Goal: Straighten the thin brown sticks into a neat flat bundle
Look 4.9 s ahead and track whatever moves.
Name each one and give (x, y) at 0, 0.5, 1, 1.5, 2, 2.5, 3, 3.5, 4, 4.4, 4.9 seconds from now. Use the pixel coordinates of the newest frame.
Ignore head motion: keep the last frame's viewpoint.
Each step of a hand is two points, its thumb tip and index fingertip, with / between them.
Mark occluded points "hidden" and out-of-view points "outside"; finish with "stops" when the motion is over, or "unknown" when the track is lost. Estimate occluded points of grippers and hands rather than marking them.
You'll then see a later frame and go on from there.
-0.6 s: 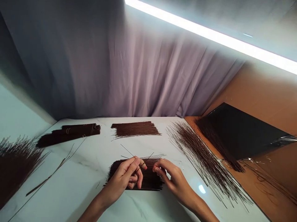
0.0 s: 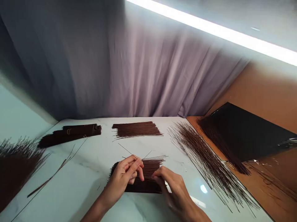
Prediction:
pair of thin brown sticks: (138, 160) (138, 161) (136, 162) (134, 162) (135, 163) (135, 163) (135, 164) (135, 160) (167, 159) (208, 152) hidden
left hand: (143, 159)/(144, 169) (145, 160)/(142, 166) (140, 160)/(139, 168) (142, 162)/(138, 170) (145, 167)/(141, 177) (140, 163)/(138, 169) (140, 163)/(138, 171) (138, 160)/(136, 167) (141, 151)/(141, 152) (139, 160)/(139, 164) (134, 159)/(138, 165)
right hand: (157, 174)/(153, 179) (155, 169)/(153, 174) (158, 142)/(157, 148) (142, 153)/(129, 149) (134, 168)/(131, 159) (146, 155)/(146, 156) (156, 158)/(153, 159) (158, 156)/(154, 150) (171, 159)/(169, 162) (207, 153)/(207, 149) (152, 134)/(150, 132)

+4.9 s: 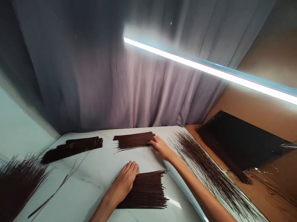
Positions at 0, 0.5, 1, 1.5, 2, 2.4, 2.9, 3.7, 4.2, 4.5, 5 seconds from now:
pair of thin brown sticks: hidden hidden hidden (137, 163) (138, 164) (136, 164) (137, 165) (138, 169) (141, 172) (148, 182) (155, 203)
left hand: (136, 172)/(140, 178) (138, 174)/(141, 178) (134, 171)/(140, 175) (137, 165)/(139, 172) (139, 164)/(141, 174) (137, 164)/(138, 173) (138, 165)/(142, 173) (140, 167)/(141, 179) (144, 173)/(143, 189) (153, 185)/(148, 201) (160, 201)/(154, 221)

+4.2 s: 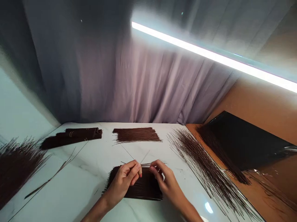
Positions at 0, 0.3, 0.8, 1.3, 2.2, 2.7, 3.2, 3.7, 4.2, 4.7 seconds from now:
pair of thin brown sticks: (139, 164) (145, 174) (151, 194) (142, 172) (136, 168) (136, 171) (136, 173) (134, 169) (137, 170) (143, 164)
left hand: (142, 165)/(140, 180) (150, 177)/(144, 192) (157, 192)/(149, 211) (147, 174)/(144, 191) (143, 167)/(141, 177) (143, 171)/(139, 180) (143, 173)/(140, 181) (140, 170)/(137, 179) (142, 172)/(138, 180) (146, 150)/(147, 156)
right hand: (153, 167)/(152, 174) (157, 169)/(154, 175) (157, 169)/(157, 175) (153, 175)/(155, 182) (157, 177)/(158, 181) (158, 162)/(159, 167) (147, 156)/(140, 155) (158, 160)/(153, 153) (167, 155)/(163, 156) (142, 169)/(139, 172)

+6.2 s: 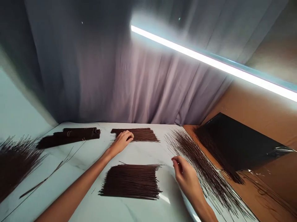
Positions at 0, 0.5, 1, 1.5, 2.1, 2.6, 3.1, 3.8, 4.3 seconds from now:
pair of thin brown sticks: (173, 158) (169, 160) (169, 159) (142, 170) (139, 166) (140, 165) (137, 166) (139, 169) (138, 167)
left hand: (133, 137)/(134, 139) (137, 138)/(137, 135) (137, 134)/(139, 138) (146, 160)/(146, 176) (144, 167)/(142, 181) (141, 166)/(137, 182) (139, 166)/(139, 179) (141, 168)/(138, 186) (141, 166)/(138, 182)
right hand: (173, 161)/(171, 162) (171, 162)/(169, 165) (169, 161)/(167, 164) (155, 176)/(148, 165) (159, 177)/(151, 166) (152, 181)/(146, 170) (150, 180)/(143, 175) (149, 180)/(142, 177) (149, 179)/(145, 181)

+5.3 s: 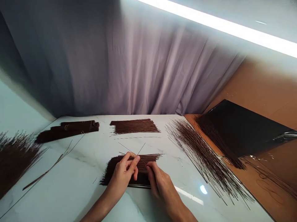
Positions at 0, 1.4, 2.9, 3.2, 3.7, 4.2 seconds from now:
pair of thin brown sticks: (136, 157) (140, 159) (148, 187) (136, 160) (139, 166) (141, 169)
left hand: (141, 156)/(139, 163) (143, 158)/(143, 174) (154, 188)/(151, 205) (141, 159)/(140, 173) (144, 166)/(147, 181) (146, 170)/(146, 187)
right hand: (150, 169)/(146, 172) (150, 168)/(145, 170) (151, 171)/(151, 179) (153, 172)/(150, 180) (153, 169)/(152, 178) (154, 167)/(153, 176)

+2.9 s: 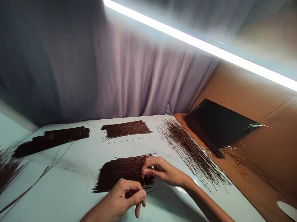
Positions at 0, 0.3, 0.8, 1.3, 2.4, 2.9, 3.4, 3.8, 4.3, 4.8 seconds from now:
pair of thin brown sticks: (142, 187) (129, 162) (132, 168) (134, 170) (134, 167) (133, 170) (129, 166) (129, 165) (128, 162) (127, 155)
left hand: (147, 186)/(145, 203) (133, 161)/(133, 174) (137, 167)/(140, 181) (139, 170)/(139, 187) (137, 166)/(138, 174) (137, 168)/(135, 175) (135, 165)/(133, 174) (135, 164)/(133, 172) (133, 160)/(131, 168) (128, 152)/(130, 157)
right hand: (143, 170)/(144, 179) (145, 172)/(143, 179) (146, 169)/(145, 178) (146, 167)/(146, 175) (146, 177)/(144, 183) (158, 157)/(156, 161) (153, 153)/(144, 152) (144, 148)/(138, 148) (152, 147)/(144, 146) (128, 169)/(128, 173)

